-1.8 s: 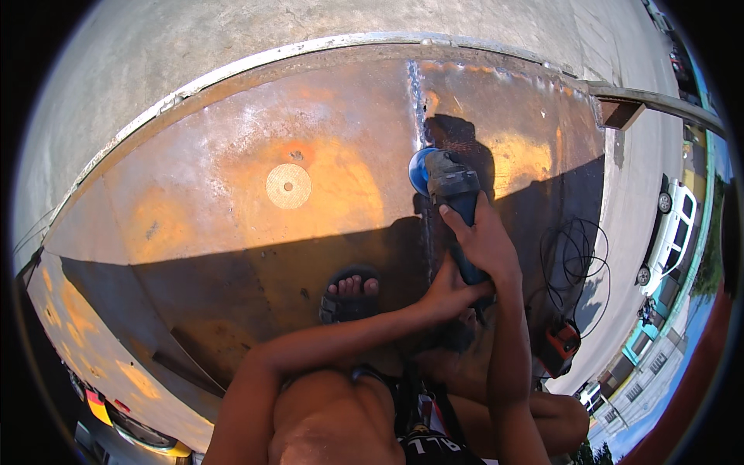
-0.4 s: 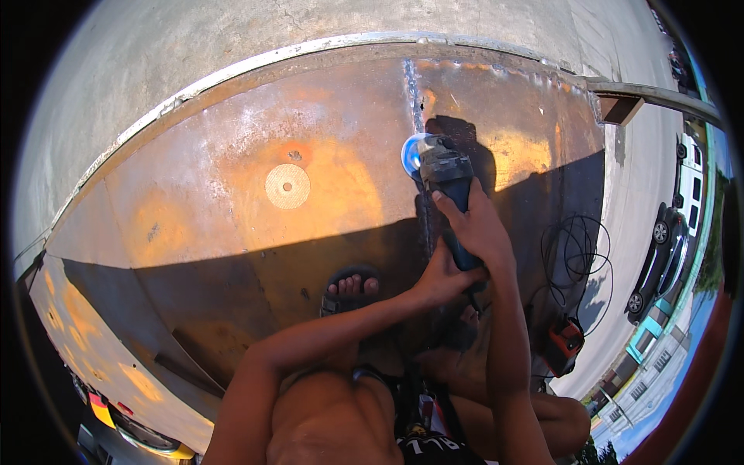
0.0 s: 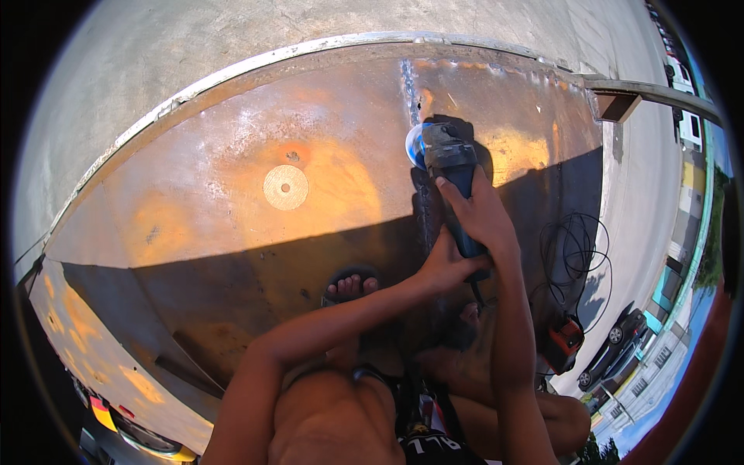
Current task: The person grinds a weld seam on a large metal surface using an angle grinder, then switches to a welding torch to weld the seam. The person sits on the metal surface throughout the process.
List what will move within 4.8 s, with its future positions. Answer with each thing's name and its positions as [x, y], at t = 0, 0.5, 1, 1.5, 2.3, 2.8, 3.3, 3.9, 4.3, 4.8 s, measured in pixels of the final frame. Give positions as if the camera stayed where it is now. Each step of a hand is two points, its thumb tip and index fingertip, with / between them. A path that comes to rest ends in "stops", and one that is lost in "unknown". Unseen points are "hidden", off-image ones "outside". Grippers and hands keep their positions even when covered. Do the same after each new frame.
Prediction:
angle grinder: [453, 172] [449, 158] [477, 236] [479, 257] [469, 242] [569, 258] [628, 354] [623, 390] [616, 410] [564, 435]
left hand: [489, 256]/[471, 215] [487, 248]/[470, 208] [470, 329]/[457, 274] [460, 343]/[449, 293] [460, 332]/[445, 284] [469, 313]/[449, 265] [498, 350]/[484, 286] [455, 359]/[461, 328] [524, 389]/[522, 352] [474, 402]/[482, 380]
right hand: [442, 178]/[464, 173] [435, 169]/[460, 164] [450, 252]/[468, 248] [438, 271]/[456, 265] [430, 262]/[449, 258] [475, 247]/[496, 230] [529, 281]/[539, 249] [527, 333]/[530, 305] [561, 375]/[565, 348] [509, 393]/[503, 384]

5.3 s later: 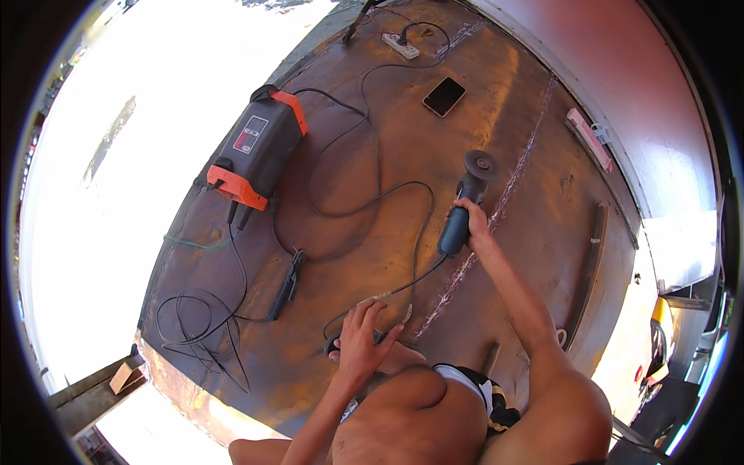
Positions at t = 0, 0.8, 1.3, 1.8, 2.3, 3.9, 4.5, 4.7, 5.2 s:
angle grinder: [466, 202] [468, 184] stops
black smartphone: [444, 96] [444, 96] [444, 96] [444, 96] [444, 96] [444, 96] [431, 108] [503, 86] [562, 136]
white power strip: [400, 45] [400, 45] [400, 45] [400, 45] [364, 81] [385, 130] stops
left hand: [397, 328]/[382, 305] [353, 326]/[341, 313] [357, 314]/[347, 303] [355, 305]/[345, 295] [356, 307]/[344, 295] [231, 321]/[224, 300] [401, 186]/[394, 179] [420, 149]/[414, 144] [429, 147]/[422, 139]
right hand: [458, 201]/[453, 206] [457, 188]/[471, 206] [427, 199]/[448, 195] [381, 80]/[392, 71] [302, 195]/[322, 184] [567, 178]/[571, 158] [452, 114]/[430, 93] [509, 103]/[511, 78] [552, 132]/[562, 121]

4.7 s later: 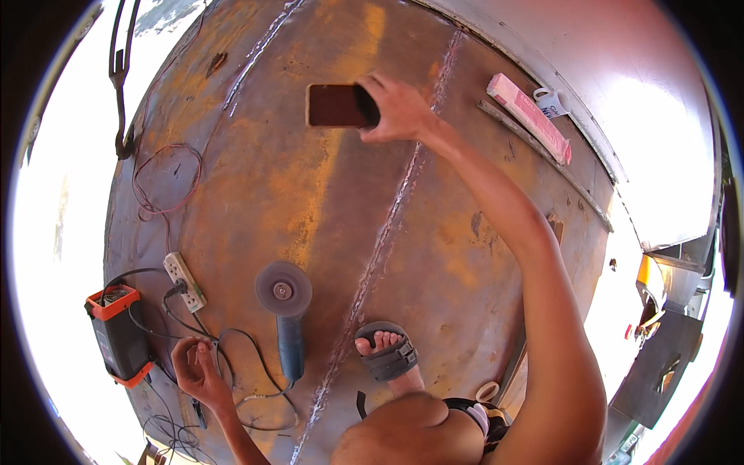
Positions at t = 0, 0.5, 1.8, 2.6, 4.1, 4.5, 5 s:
black smartphone: [342, 106] [495, 119] hidden hidden hidden hidden [544, 212]
white power strip: [185, 281] [185, 281] [194, 259] [190, 242] [187, 280] stops
left hand: [199, 344]/[193, 339] [197, 357]/[187, 351] [220, 259]/[203, 264] [210, 257]/[201, 262] [140, 377]/[132, 374] [169, 383]/[164, 376] [172, 393]/[168, 387]
right hand: [364, 127]/[360, 80] [479, 116]/[494, 93] [182, 263]/[177, 258] [137, 253]/[124, 261] [130, 89]/[136, 66] [152, 203]/[164, 181] [159, 203]/[169, 180]

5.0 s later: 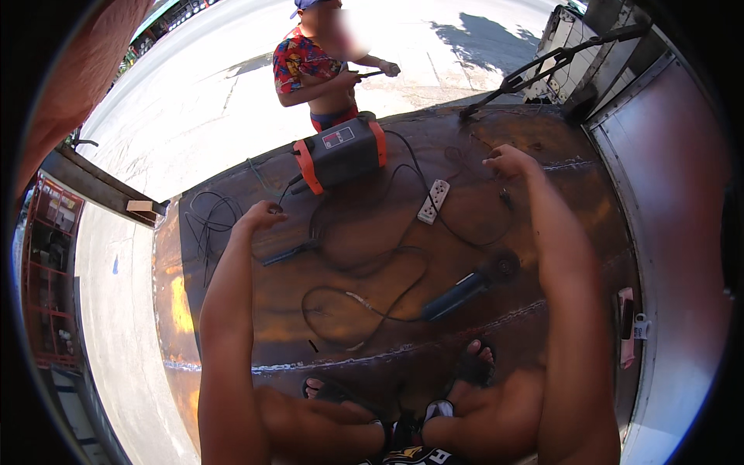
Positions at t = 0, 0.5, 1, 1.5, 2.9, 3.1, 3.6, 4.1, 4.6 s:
left hand: [288, 219]/[281, 213] [286, 215]/[280, 207] [283, 213]/[277, 205] [299, 215]/[293, 206] [312, 208]/[305, 196] stops

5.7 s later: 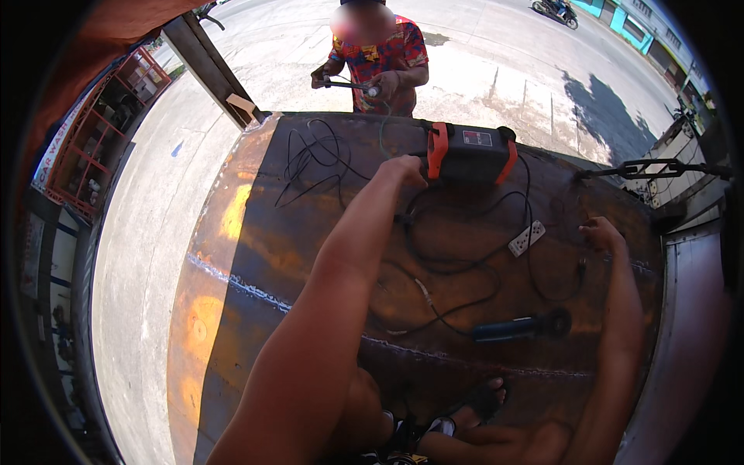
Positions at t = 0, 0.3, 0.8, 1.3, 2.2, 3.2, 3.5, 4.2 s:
black welding electrode holder: [402, 220] [402, 220] [402, 220] [402, 220] [462, 234] [610, 342] [584, 329] [648, 308]
left hand: [424, 188]/[416, 176] [424, 189]/[415, 178] [428, 191]/[423, 180] [374, 212]/[372, 199] [404, 244]/[402, 229] [535, 290]/[528, 284] [529, 289]/[520, 283] [529, 300]/[525, 269]
right hand: [581, 229]/[583, 229] [578, 229]/[582, 230] [584, 234]/[587, 234] [595, 235]/[597, 234] [619, 260]/[621, 260] outside outside [568, 421]/[569, 419]

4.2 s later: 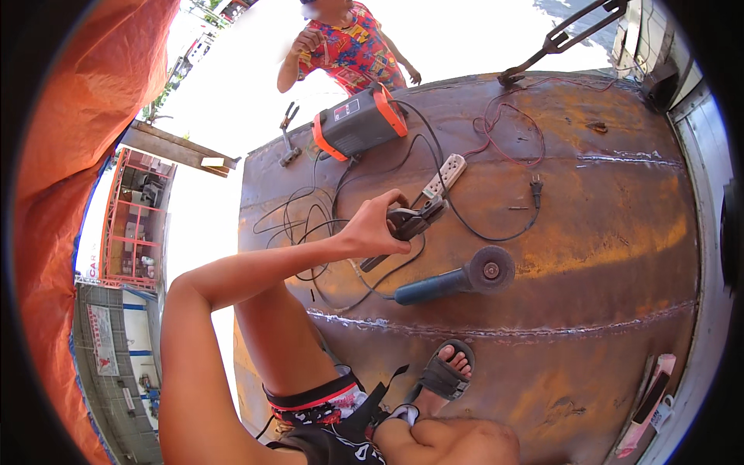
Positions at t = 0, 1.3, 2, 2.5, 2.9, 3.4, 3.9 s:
black welding electrode holder: [407, 228] [221, 233] [192, 230] [200, 232] [199, 229] [236, 197] [447, 186]
thin welding rod: hidden [291, 126] [294, 157] [289, 141] [295, 149] [318, 155] [480, 130]
left hand: [406, 247]/[402, 213] [310, 226]/[330, 222] [314, 237]/[316, 239] [316, 238]/[318, 238] [311, 234]/[316, 233] [284, 250]/[321, 205] [367, 115]/[386, 83]
right hand: [590, 386]/[594, 384] [295, 160]/[300, 150] [280, 201]/[283, 196] [280, 208]/[282, 203] [283, 201]/[291, 196] [327, 225]/[355, 201] [470, 227]/[509, 215]

